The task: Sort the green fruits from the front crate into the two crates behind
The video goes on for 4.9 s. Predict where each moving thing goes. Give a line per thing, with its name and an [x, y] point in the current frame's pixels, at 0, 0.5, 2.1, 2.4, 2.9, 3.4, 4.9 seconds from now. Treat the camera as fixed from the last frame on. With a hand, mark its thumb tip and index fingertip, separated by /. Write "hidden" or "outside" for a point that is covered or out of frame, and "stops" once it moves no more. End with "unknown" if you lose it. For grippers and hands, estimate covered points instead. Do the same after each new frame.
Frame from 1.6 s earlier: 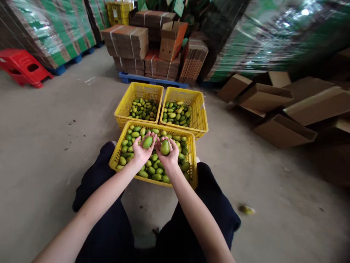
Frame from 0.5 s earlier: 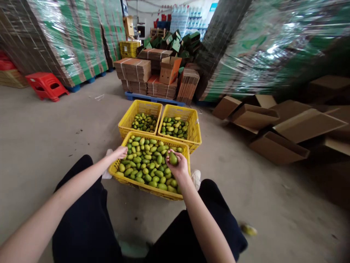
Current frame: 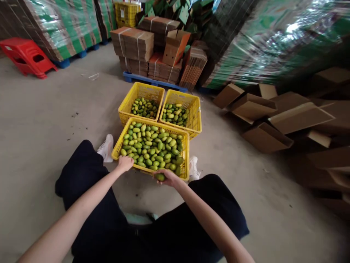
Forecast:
plump bright green mango: hidden hidden hidden [142, 127] [142, 123] [148, 123] [159, 129]
left hand: [132, 159]/[130, 163] [132, 160]/[130, 165] [157, 138]/[155, 140] [147, 119]/[148, 123] [147, 115]/[146, 119] [148, 118]/[152, 119] [157, 127]/[158, 127]
right hand: [165, 159]/[166, 160] [179, 139]/[174, 142] [156, 163]/[158, 158] [153, 167]/[154, 162] [172, 148]/[170, 140] [166, 132]/[168, 131] [168, 126]/[170, 129]

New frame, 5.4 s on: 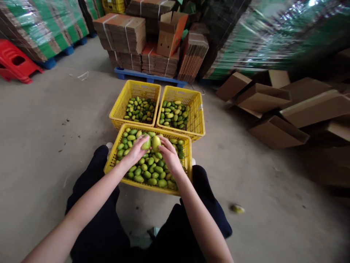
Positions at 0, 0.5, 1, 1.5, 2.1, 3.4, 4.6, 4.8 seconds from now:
plump bright green mango: [146, 143] [147, 146] [146, 147] [146, 143] [151, 138] [151, 150] [142, 146] [142, 147]
yellow-green mango: [156, 143] [164, 149] [164, 154] [164, 151] [162, 142] [165, 147] [167, 148] [165, 150]
left hand: [149, 137]/[149, 136] [149, 134]/[152, 138] [145, 138]/[149, 140] [143, 140]/[150, 137] [157, 143]/[152, 132] [157, 142]/[156, 146] [140, 134]/[144, 130] [138, 135]/[144, 129]
right hand: [157, 145]/[157, 138] [166, 140]/[164, 144] [165, 140]/[162, 146] [165, 147]/[163, 145] [162, 147]/[162, 136] [164, 140]/[166, 143] [170, 140]/[166, 137] [173, 141]/[169, 139]

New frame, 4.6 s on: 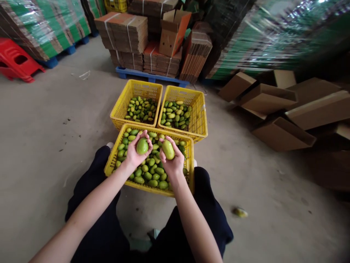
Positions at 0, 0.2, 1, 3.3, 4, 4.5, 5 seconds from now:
plump bright green mango: [142, 147] [143, 148] [145, 145] [143, 177] hidden hidden hidden
left hand: [141, 135]/[145, 131] [139, 135]/[145, 130] [144, 141]/[150, 135] [154, 141]/[161, 141] [142, 152]/[141, 150] [143, 176]/[142, 171] [142, 171]/[141, 170]
right hand: [171, 141]/[167, 139] [174, 142]/[170, 141] [168, 148]/[165, 144] [149, 179]/[149, 179] [147, 184]/[148, 174] unknown

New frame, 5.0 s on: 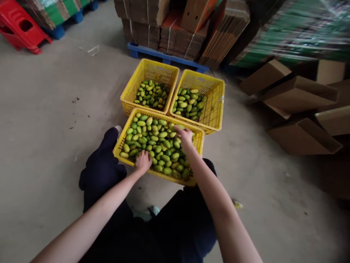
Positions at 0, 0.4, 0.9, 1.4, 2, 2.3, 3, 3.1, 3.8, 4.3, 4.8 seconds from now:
large yellowish-green mango: hidden [219, 140] [215, 142] [205, 140] [190, 135] [182, 135] [191, 145] [189, 144] [181, 144] [184, 139] [188, 143]
small green mango: hidden hidden hidden hidden [174, 130] [172, 130] [177, 142] [177, 141] [172, 137] [173, 134] [161, 136]
left hand: [150, 157]/[149, 156] [155, 157]/[156, 151] [159, 159]/[164, 153] [169, 161]/[172, 157] [177, 131]/[176, 126] [176, 136]/[175, 126] [181, 148]/[180, 138] [180, 144]/[178, 135] [174, 135]/[171, 132] [172, 135]/[172, 127] [168, 127]/[165, 131]
right hand: [176, 125]/[180, 127] [226, 127]/[223, 128] [216, 130]/[214, 132] [204, 131]/[201, 132] [188, 139]/[191, 130] [178, 139]/[184, 132] [188, 149]/[189, 141] [184, 148]/[190, 139] [178, 138]/[179, 138] [179, 142]/[186, 134] [184, 138]/[186, 140]

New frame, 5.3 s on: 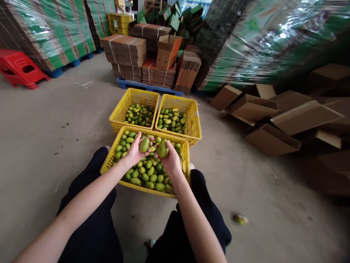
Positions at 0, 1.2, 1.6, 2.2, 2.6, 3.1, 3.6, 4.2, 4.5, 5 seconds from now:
left hand: [146, 132]/[151, 139] [147, 138]/[145, 139] [146, 135]/[152, 138] [145, 136]/[150, 141] [144, 142]/[150, 142] [146, 142]/[150, 144] [157, 149]/[150, 139] [148, 137]/[152, 135] [142, 138]/[149, 138] [143, 144]/[147, 139]
right hand: [166, 139]/[163, 144] [164, 139]/[162, 146] [163, 139]/[162, 147] [165, 139]/[161, 147] [164, 146]/[161, 144] [163, 144]/[158, 145] [163, 148]/[163, 139] [166, 145]/[168, 140] [172, 142]/[167, 137] [164, 145]/[163, 144]

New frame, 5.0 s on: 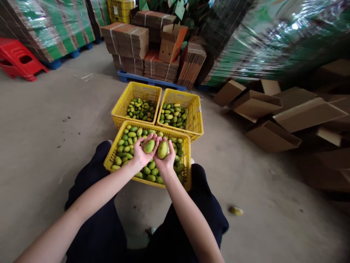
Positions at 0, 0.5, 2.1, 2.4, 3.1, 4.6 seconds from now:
large yellowish-green mango: [162, 149] [164, 149] [163, 187] hidden hidden hidden
left hand: [146, 138]/[150, 134] [145, 135]/[149, 132] [125, 166]/[124, 170] [125, 166]/[123, 170] [125, 167]/[124, 171] [144, 140]/[143, 138]
right hand: [167, 140]/[166, 139] [170, 140]/[168, 138] [157, 174]/[155, 173] unknown

